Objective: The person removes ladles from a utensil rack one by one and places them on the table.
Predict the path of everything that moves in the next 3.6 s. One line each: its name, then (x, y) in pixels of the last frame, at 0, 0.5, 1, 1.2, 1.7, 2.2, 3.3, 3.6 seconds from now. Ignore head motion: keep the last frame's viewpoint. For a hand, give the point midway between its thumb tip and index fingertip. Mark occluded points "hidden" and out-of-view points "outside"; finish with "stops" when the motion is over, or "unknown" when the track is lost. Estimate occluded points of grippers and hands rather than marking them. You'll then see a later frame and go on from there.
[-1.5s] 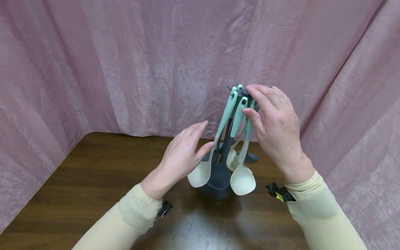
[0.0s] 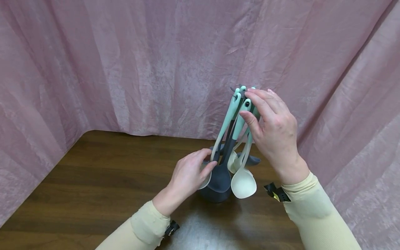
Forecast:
white ladle with mint handle: (218, 140) (218, 139) (216, 140) (216, 140) (211, 138) (200, 140) (171, 146) (164, 148)
left hand: (214, 160) (211, 161) (209, 161) (209, 161) (204, 160) (195, 161) (167, 164) (160, 166)

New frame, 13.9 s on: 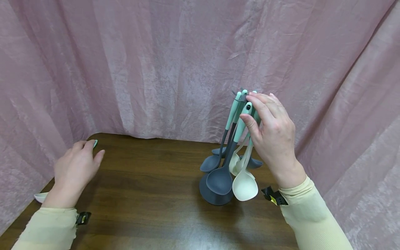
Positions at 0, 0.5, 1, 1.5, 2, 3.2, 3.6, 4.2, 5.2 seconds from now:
left hand: (98, 146) (110, 143) (122, 142) (133, 143) (148, 143) (178, 145) (185, 145) (196, 145) (215, 143)

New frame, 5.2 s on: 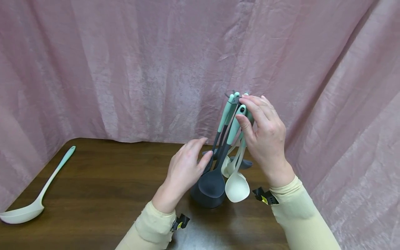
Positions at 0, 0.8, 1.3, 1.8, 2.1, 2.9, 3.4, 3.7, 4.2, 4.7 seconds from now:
gray ladle with mint handle: (216, 140) (216, 140) (216, 140) (216, 139) (215, 139) (213, 139) (213, 137) (211, 136) (209, 135) (206, 133)
left hand: (208, 146) (216, 149) (214, 150) (213, 151) (212, 151) (210, 152) (209, 151) (208, 151) (206, 149) (203, 147)

